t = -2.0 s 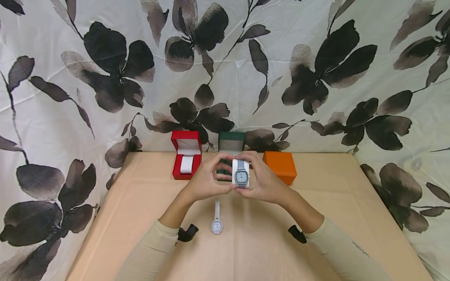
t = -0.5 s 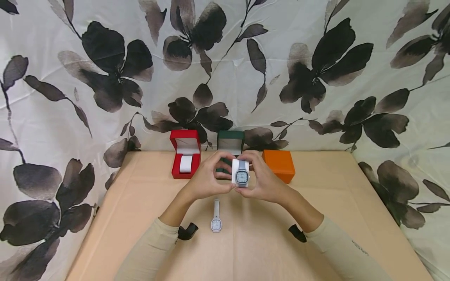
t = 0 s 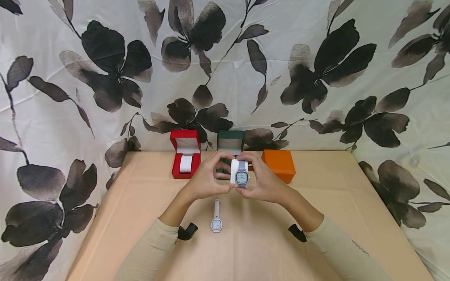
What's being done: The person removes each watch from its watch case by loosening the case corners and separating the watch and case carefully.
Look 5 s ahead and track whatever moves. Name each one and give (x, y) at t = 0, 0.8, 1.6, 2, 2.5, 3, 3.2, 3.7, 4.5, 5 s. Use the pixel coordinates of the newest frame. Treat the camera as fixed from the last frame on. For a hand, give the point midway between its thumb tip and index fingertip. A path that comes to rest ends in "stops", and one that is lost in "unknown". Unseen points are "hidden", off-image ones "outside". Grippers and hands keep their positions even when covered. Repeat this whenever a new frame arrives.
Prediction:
blue-gray wristwatch: (242, 176) (241, 178) (240, 182) (238, 182) (239, 181) (238, 181) (238, 182) (241, 186) stops
white watch cushion: (238, 173) (236, 175) (234, 178) (232, 178) stops
left hand: (239, 172) (237, 174) (235, 177) stops
right hand: (243, 175) (240, 177) (240, 181) (239, 181) (239, 181) (238, 181) (238, 182) stops

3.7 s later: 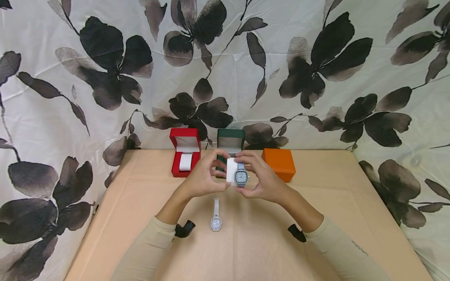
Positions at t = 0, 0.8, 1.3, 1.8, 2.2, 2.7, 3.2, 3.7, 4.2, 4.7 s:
blue-gray wristwatch: (241, 176) (241, 176) (241, 176) (242, 171) (247, 166) (245, 169) (245, 179) (241, 188) (239, 197) (238, 202)
white watch cushion: (233, 172) (232, 172) (231, 171) (233, 167) (232, 162) (227, 158) stops
left hand: (235, 171) (234, 170) (234, 170) (234, 166) (233, 162) (226, 157) stops
right hand: (241, 176) (241, 176) (241, 175) (241, 170) (245, 166) (245, 168) (244, 177) (241, 188) (239, 197) (239, 203)

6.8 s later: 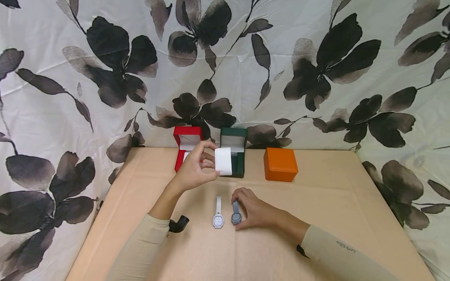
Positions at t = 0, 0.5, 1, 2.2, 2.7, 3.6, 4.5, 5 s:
white watch cushion: (224, 162) (223, 161) (222, 160) (223, 160) (224, 159) (228, 158) (232, 159) (233, 160)
left hand: (223, 161) (222, 161) (222, 159) (224, 159) (227, 159) (233, 157) (237, 158) (237, 159)
right hand: (238, 216) (240, 216) (239, 215) (249, 185) (250, 171) (246, 166) stops

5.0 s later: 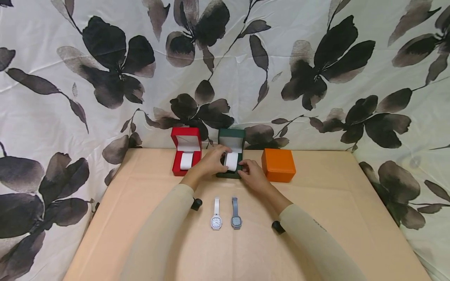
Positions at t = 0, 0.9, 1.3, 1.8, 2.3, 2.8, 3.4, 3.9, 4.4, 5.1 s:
left hand: (235, 160) (233, 164) (234, 160) (234, 159) (234, 157) (240, 156) (254, 166) (265, 174) (272, 173) (274, 174)
right hand: (244, 168) (244, 170) (244, 167) (244, 166) (249, 161) (262, 156) (277, 159) (283, 160) (287, 162) (287, 162)

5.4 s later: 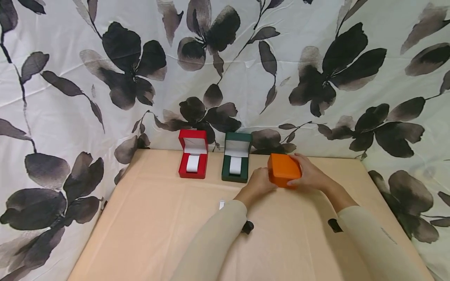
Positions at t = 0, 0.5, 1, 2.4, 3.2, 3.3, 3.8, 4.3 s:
right hand: (295, 169) (294, 169) (295, 170) (294, 165) (295, 163) (296, 163) (295, 157) (295, 152)

